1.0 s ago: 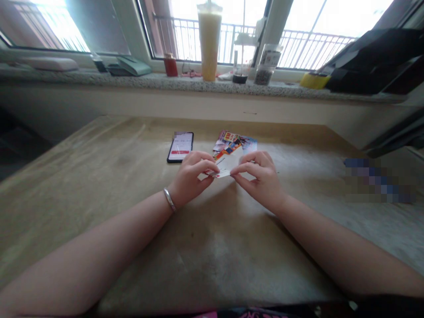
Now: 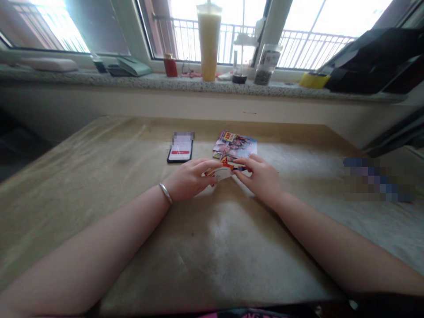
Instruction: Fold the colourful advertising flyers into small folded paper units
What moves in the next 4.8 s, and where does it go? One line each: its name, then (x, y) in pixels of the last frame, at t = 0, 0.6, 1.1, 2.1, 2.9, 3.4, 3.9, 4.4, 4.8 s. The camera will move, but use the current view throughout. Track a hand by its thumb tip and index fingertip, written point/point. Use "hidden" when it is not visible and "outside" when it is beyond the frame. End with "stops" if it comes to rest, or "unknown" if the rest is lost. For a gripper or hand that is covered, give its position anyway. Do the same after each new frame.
left hand: (214, 181)/(222, 174) (207, 177)/(219, 170) (214, 184)/(216, 185) (216, 190)/(222, 189) (223, 194)/(229, 186) stops
right hand: (235, 171)/(234, 163) (238, 177)/(237, 177) (240, 181)/(234, 182) (231, 177)/(230, 178) (237, 177)/(234, 176) (236, 174)/(233, 173) (234, 171)/(231, 172) (237, 165)/(241, 154) (234, 165)/(240, 169)

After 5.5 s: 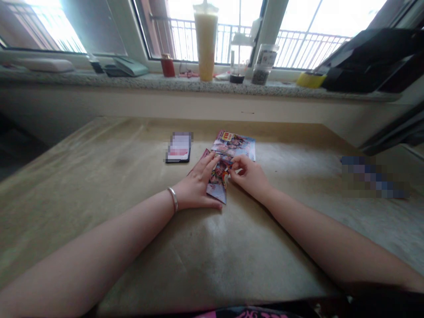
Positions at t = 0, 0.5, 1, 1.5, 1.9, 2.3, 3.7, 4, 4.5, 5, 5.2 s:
colourful folded advertising flyer: (220, 174) (220, 173) (217, 177) (216, 177) (218, 174) (216, 168) (220, 168) (219, 164) stops
left hand: (221, 205)/(221, 159) (218, 197)/(221, 155) (219, 188)/(218, 149) (219, 193)/(219, 150) (219, 191)/(218, 150) (214, 178)/(214, 144) (221, 172)/(218, 167) (219, 172)/(218, 169) stops
right hand: (230, 171)/(231, 166) (227, 168)/(231, 166) (229, 173)/(224, 171) (226, 177)/(224, 174) (226, 172)/(228, 172) (231, 167)/(228, 165) (226, 172)/(223, 171) (227, 172)/(225, 171) stops

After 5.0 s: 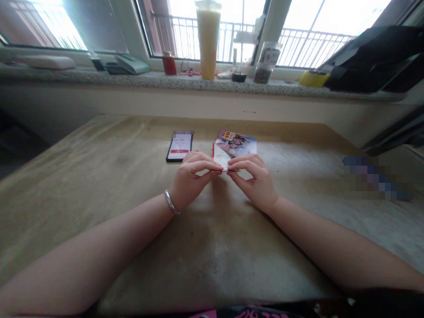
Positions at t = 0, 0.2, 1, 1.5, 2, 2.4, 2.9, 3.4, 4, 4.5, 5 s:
colourful folded advertising flyer: (222, 161) (221, 161) (221, 162) (221, 161) (222, 163) (223, 164) (223, 164) (224, 165) (224, 170) (226, 167) (226, 165)
left hand: (222, 172)/(222, 171) (221, 172)/(222, 171) (222, 171)/(223, 169) (223, 172)/(220, 172) (222, 172)/(220, 173) (221, 173)/(217, 176) (222, 173)/(219, 176) (221, 174)/(218, 176) (221, 176)/(219, 180) stops
right hand: (230, 172)/(229, 172) (230, 172)/(229, 173) (231, 170)/(229, 172) (230, 172)/(228, 173) (231, 172)/(229, 175) (232, 173)/(229, 176) (231, 175)/(228, 176) (231, 175)/(229, 178) (228, 178)/(226, 180) (230, 177)/(227, 180) (231, 177)/(230, 180)

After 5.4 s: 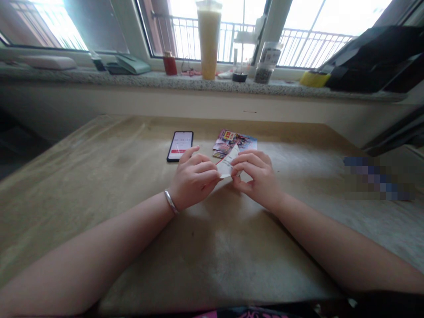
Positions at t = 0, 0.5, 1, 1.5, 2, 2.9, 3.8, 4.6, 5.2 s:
colourful folded advertising flyer: (227, 164) (226, 163) (226, 163) (227, 160) (223, 162) (218, 169) (220, 168) stops
left hand: (222, 176)/(218, 181) (222, 176)/(217, 180) (217, 171)/(214, 171) (210, 165)/(213, 169) (214, 173)/(216, 169) (209, 169)/(202, 169) (219, 185)/(224, 183) (220, 193)/(227, 183) (220, 191)/(224, 180)
right hand: (235, 174)/(234, 177) (236, 172)/(236, 175) (236, 171)/(235, 173) (234, 170)/(233, 173) (233, 171)/(232, 173) (232, 180)/(231, 183) (232, 174)/(228, 174) (237, 165)/(235, 165) (234, 165)/(239, 157)

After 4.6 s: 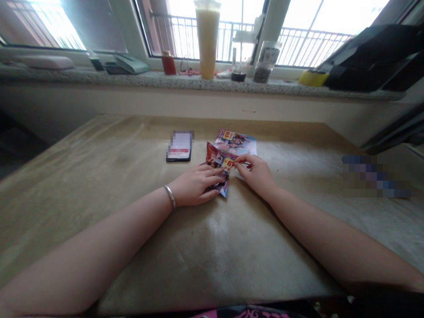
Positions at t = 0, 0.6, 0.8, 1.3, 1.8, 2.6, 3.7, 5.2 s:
colourful folded advertising flyer: (221, 168) (220, 166) (217, 168) (217, 176) (219, 173) (215, 168) (216, 170) (222, 167)
left hand: (219, 192)/(226, 182) (219, 190)/(222, 180) (218, 188)/(225, 166) (220, 196)/(224, 153) (222, 194)/(222, 151) (221, 182)/(217, 149) (221, 175)/(220, 167) (221, 169)/(220, 168)
right hand: (236, 164)/(234, 164) (233, 164)/(238, 156) (232, 165)/(235, 161) (230, 169)/(229, 165) (233, 166)/(241, 166) (232, 171)/(229, 167) (227, 174)/(219, 168) (230, 171)/(228, 170)

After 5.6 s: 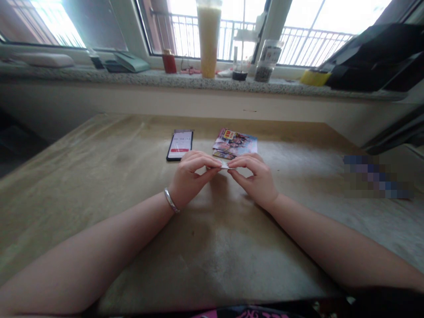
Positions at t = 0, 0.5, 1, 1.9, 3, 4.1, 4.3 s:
left hand: (222, 169)/(221, 169) (221, 168)/(219, 168) (221, 170)/(221, 170) (219, 169)/(218, 171) (224, 177)/(220, 180) stops
right hand: (231, 171)/(228, 170) (233, 169)/(231, 168) (232, 171)/(230, 172) (234, 170)/(232, 171) (230, 177)/(227, 179) stops

